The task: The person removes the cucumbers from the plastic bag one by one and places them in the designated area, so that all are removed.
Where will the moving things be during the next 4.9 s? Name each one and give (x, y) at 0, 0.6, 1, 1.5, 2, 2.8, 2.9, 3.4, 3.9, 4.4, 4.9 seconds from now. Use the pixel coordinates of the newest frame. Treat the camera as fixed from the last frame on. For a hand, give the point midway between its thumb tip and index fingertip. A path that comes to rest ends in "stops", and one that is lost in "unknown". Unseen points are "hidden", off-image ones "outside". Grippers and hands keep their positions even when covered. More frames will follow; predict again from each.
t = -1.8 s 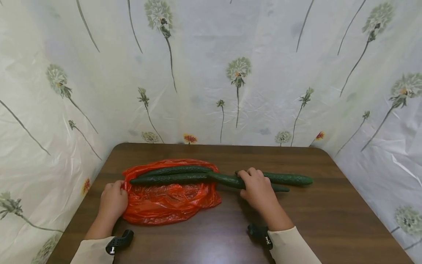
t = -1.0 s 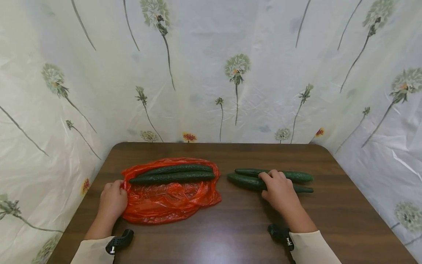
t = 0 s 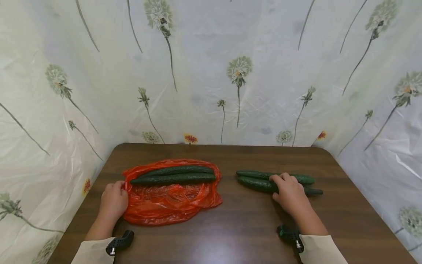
right hand: (277, 184) (276, 185) (275, 184) (269, 181) (258, 182) (235, 178) (232, 177) (223, 177) (215, 177) (207, 175) (203, 176)

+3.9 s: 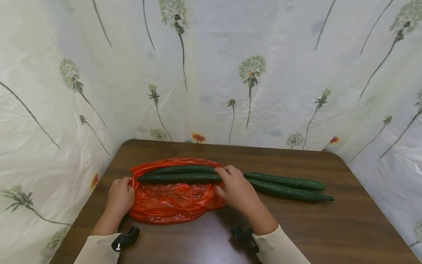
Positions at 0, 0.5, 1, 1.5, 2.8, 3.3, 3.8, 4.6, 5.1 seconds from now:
right hand: (223, 178) (215, 176) (211, 177) (206, 174) (196, 170) (192, 173) (187, 175) stops

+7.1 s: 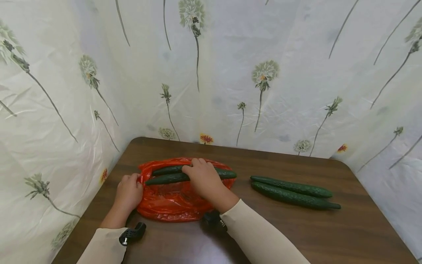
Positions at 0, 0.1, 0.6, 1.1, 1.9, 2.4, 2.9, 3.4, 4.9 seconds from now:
long green cucumber: (191, 176) (192, 176) (202, 175) (210, 176) (224, 181) (236, 185) (246, 190) (253, 195) (284, 205)
right hand: (196, 174) (197, 174) (204, 176) (211, 177) (225, 181) (236, 185) (246, 189) (253, 194) (281, 203)

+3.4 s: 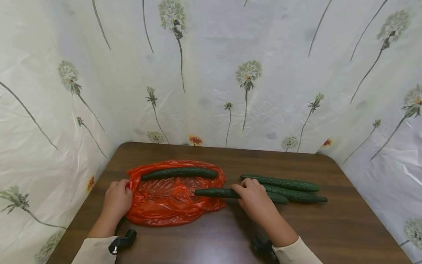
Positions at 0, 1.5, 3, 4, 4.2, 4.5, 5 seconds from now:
long green cucumber: (242, 194) (272, 202) (285, 203) (285, 203) (286, 204) stops
right hand: (242, 192) (270, 200) (281, 200) (281, 200) stops

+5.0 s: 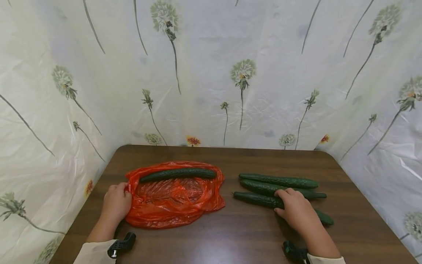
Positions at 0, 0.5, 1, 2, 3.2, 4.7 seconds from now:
right hand: (279, 202) (279, 203) (278, 203) (270, 197) (251, 193) (231, 185)

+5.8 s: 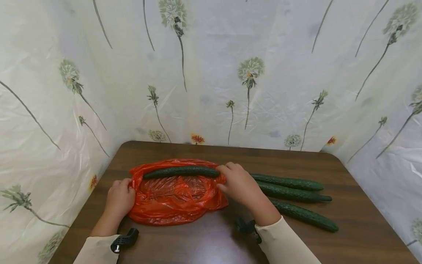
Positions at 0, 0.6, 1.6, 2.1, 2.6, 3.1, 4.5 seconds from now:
right hand: (225, 177) (216, 174) (207, 174) (202, 172) (196, 168) (193, 169) (190, 168)

